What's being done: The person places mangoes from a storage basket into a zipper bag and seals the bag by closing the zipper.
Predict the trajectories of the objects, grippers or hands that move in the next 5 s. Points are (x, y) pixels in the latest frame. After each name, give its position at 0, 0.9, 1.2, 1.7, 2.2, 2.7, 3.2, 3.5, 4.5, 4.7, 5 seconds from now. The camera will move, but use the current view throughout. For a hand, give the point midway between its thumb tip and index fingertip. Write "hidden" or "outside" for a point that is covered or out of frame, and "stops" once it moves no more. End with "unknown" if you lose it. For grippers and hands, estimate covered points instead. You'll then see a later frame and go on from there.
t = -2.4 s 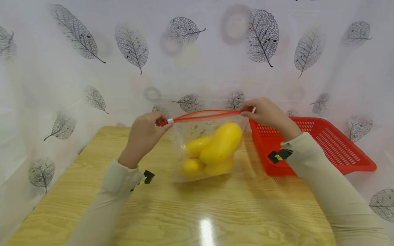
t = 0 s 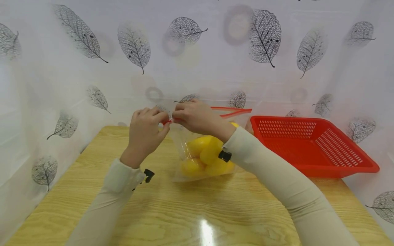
right hand: (174, 121) (176, 121) (176, 121) (183, 120) (188, 120) (191, 120) (197, 120) (200, 121) (208, 120) (210, 120) (213, 121)

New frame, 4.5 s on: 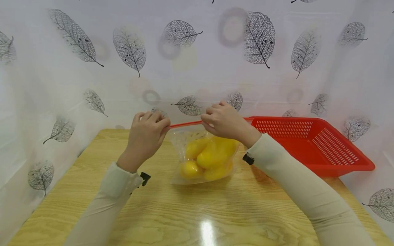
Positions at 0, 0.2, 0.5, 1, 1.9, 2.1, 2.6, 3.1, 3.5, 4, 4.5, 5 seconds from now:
right hand: (204, 122) (206, 122) (209, 122) (213, 123) (223, 123) (224, 123) (228, 122) (233, 122) (238, 122) (243, 123) (247, 122) (247, 121)

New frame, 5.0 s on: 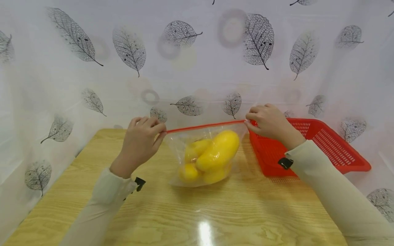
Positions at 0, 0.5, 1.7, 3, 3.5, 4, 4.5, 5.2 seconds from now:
clear zipper bag of yellow mangoes: (206, 153) (206, 153) (218, 160) (218, 169) (214, 170) (199, 169) (187, 169) (171, 159)
left hand: (165, 133) (166, 134) (221, 169) (191, 169) (184, 166) (177, 158) (178, 161) (162, 149)
right hand: (247, 122) (230, 124) (228, 129) (242, 153) (231, 150) (209, 146) (199, 139) (208, 150)

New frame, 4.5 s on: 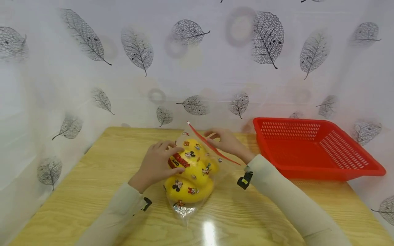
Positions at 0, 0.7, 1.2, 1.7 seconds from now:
clear zipper bag of yellow mangoes: (192, 169) (177, 158) (168, 152) (164, 147)
left hand: (183, 160) (168, 148) (156, 142) (147, 145)
right hand: (205, 139) (213, 150) (184, 169) (181, 163)

